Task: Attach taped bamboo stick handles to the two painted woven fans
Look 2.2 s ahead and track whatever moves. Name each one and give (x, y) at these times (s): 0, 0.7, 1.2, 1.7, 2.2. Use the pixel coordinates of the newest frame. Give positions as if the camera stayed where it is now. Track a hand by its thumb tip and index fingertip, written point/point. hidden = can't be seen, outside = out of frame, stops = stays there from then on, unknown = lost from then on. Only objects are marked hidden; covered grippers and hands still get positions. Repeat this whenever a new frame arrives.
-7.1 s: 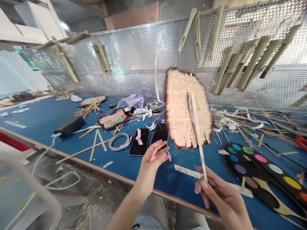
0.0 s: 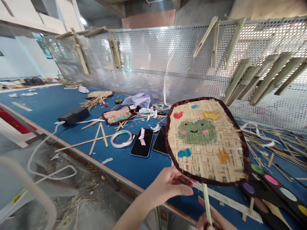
round woven fan with frog painting: (206, 141) (218, 113) (183, 106) (186, 102) (204, 121)
left hand: (198, 191)/(199, 177) (216, 162)/(216, 159) (199, 140)/(201, 141) (201, 139)/(199, 137) (208, 153)/(211, 151)

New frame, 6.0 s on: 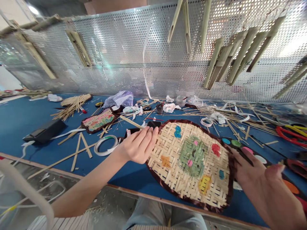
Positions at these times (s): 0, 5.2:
round woven fan with frog painting: (191, 163) (139, 127)
butterfly-shaped woven fan with flowers: (99, 120) (165, 110)
left hand: (152, 139)/(162, 134) (146, 112)/(144, 103)

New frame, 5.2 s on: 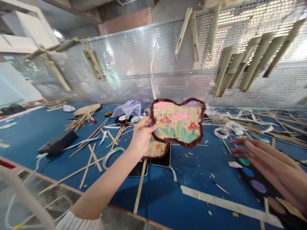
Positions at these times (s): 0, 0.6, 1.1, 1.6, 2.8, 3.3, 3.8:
round woven fan with frog painting: (156, 149) (156, 149) (156, 149) (156, 149) (156, 149) (156, 149) (156, 141)
butterfly-shaped woven fan with flowers: (177, 122) (205, 145) (207, 147) (208, 147) (216, 146) (212, 148) (209, 149)
left hand: (158, 125)/(155, 115) (181, 143)/(177, 133) (180, 142)/(176, 134) (182, 144)/(179, 137) (166, 134)/(164, 128) (163, 133)/(161, 126) (151, 139)/(151, 135)

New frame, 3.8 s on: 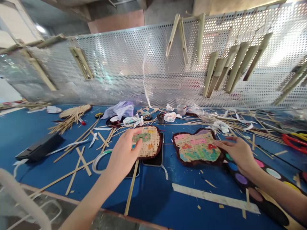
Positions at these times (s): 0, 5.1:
round woven fan with frog painting: (145, 141) (106, 141)
left hand: (142, 140)/(142, 136) (175, 146)/(175, 140)

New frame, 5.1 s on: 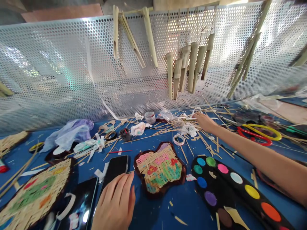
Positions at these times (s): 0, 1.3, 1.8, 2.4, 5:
bamboo handle stick: hidden (137, 197) outside outside hidden
left hand: (134, 186)/(135, 175) (135, 196)/(142, 190) (145, 205)/(152, 204) (149, 210)/(151, 205) unknown

